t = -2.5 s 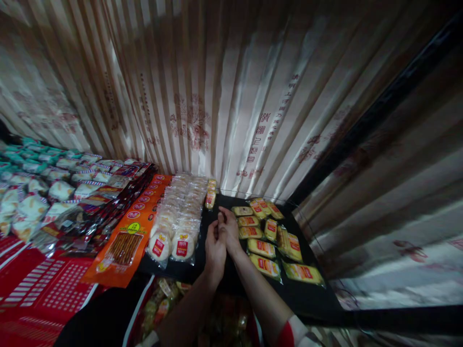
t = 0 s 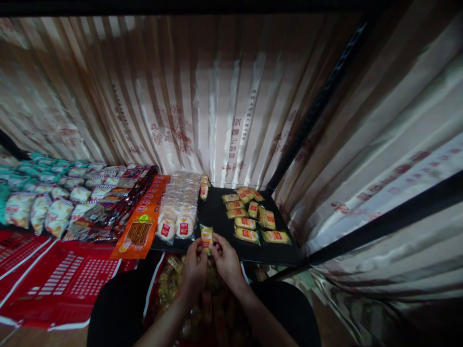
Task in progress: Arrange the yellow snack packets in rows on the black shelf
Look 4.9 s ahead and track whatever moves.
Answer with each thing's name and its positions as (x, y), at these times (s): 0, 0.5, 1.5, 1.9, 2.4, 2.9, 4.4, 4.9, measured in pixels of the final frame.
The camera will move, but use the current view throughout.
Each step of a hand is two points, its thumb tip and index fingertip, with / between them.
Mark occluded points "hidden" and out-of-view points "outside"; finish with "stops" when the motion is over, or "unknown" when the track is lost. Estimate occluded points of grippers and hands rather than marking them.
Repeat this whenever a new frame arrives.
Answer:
yellow snack packet: (206, 238) (210, 204) (204, 194) stops
left hand: (203, 249)/(203, 240) (212, 216)/(210, 211) (208, 204)/(205, 198) (209, 205)/(205, 199) (208, 204)/(206, 198) (210, 211)/(209, 207) (176, 297)/(182, 286) (176, 293)/(182, 271)
right hand: (211, 245)/(210, 235) (213, 210)/(212, 205) (207, 198)/(206, 191) (207, 197)/(206, 193) (207, 198)/(207, 191) (211, 198)/(212, 196) (190, 285)/(186, 276) (200, 279)/(197, 274)

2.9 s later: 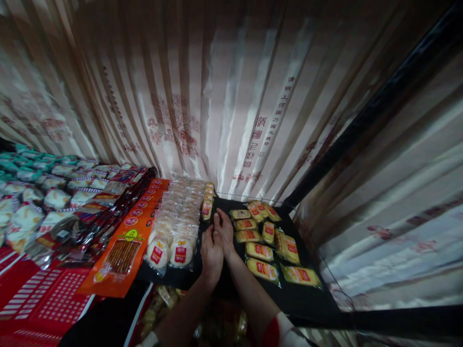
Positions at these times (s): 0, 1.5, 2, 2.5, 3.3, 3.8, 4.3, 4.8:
yellow snack packet: hidden hidden (182, 336) (201, 319) (212, 226) (206, 216) stops
left hand: (214, 233)/(214, 226) outside/(171, 334) outside/(171, 326) (191, 328)/(186, 297) (213, 248)/(210, 236) (212, 234)/(209, 223) stops
right hand: (217, 215)/(217, 210) (182, 337)/(178, 321) outside/(193, 329) outside/(203, 326) (214, 235)/(214, 228) (211, 224)/(211, 216) (209, 221)/(210, 211) (211, 227)/(213, 217)

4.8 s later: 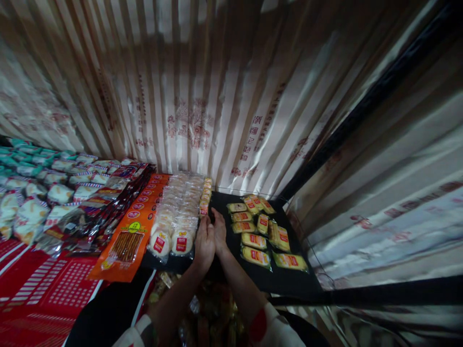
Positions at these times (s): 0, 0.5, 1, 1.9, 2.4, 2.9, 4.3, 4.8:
yellow snack packet: hidden hidden hidden hidden (192, 307) (211, 259) (203, 218) (201, 219)
left hand: (209, 226)/(207, 217) (212, 290)/(210, 268) (149, 323)/(156, 307) (163, 318)/(169, 315) (187, 315)/(188, 296) (206, 276)/(206, 256) (208, 245)/(202, 229) (208, 242)/(201, 226)
right hand: (210, 220)/(211, 210) (210, 267)/(208, 248) (167, 327)/(159, 313) (181, 335)/(177, 304) (195, 321)/(194, 301) (214, 269)/(215, 255) (205, 224)/(206, 213) (204, 224)/(206, 214)

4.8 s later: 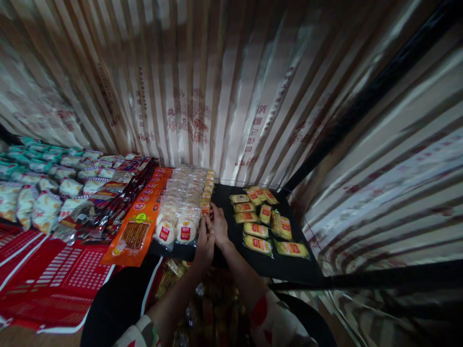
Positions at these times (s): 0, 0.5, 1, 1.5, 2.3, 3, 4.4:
yellow snack packet: hidden hidden hidden hidden hidden (190, 292) (208, 221)
left hand: (212, 231)/(204, 216) (213, 232)/(209, 220) (190, 294)/(195, 286) (170, 277)/(178, 261) (165, 279)/(172, 269) (186, 301)/(184, 282) (210, 252)/(213, 235)
right hand: (208, 215)/(210, 205) (211, 221)/(212, 208) (204, 269)/(198, 259) (183, 301)/(176, 289) (187, 284)/(183, 270) (201, 290)/(203, 283) (213, 221)/(213, 207)

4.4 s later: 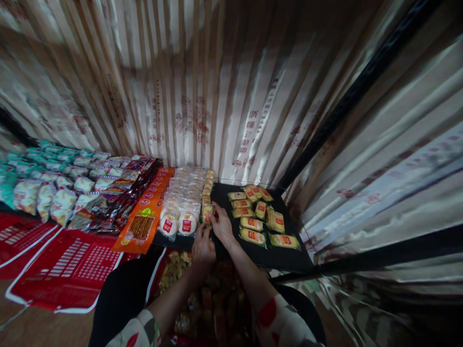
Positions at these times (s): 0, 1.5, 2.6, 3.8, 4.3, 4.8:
left hand: (208, 242)/(212, 227) (175, 237)/(171, 224) (175, 227)/(164, 214) (186, 233)/(187, 222) (183, 243)/(186, 232) (181, 286)/(189, 274)
right hand: (212, 215)/(212, 203) (207, 214)/(209, 206) (206, 214)/(208, 207) (208, 215)/(210, 208) (209, 215)/(210, 212) (214, 235)/(212, 228)

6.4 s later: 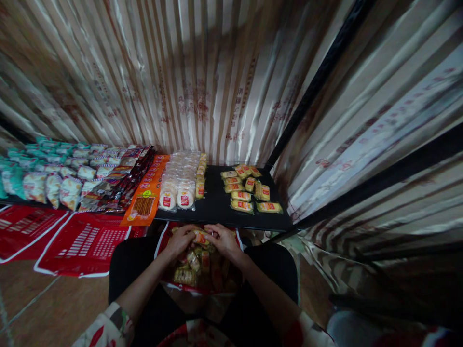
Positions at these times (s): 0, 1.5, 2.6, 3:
yellow snack packet: (201, 237) (214, 160) stops
right hand: (206, 236)/(204, 228) (216, 162)/(218, 161) (218, 164)/(218, 163) (236, 176)/(232, 173)

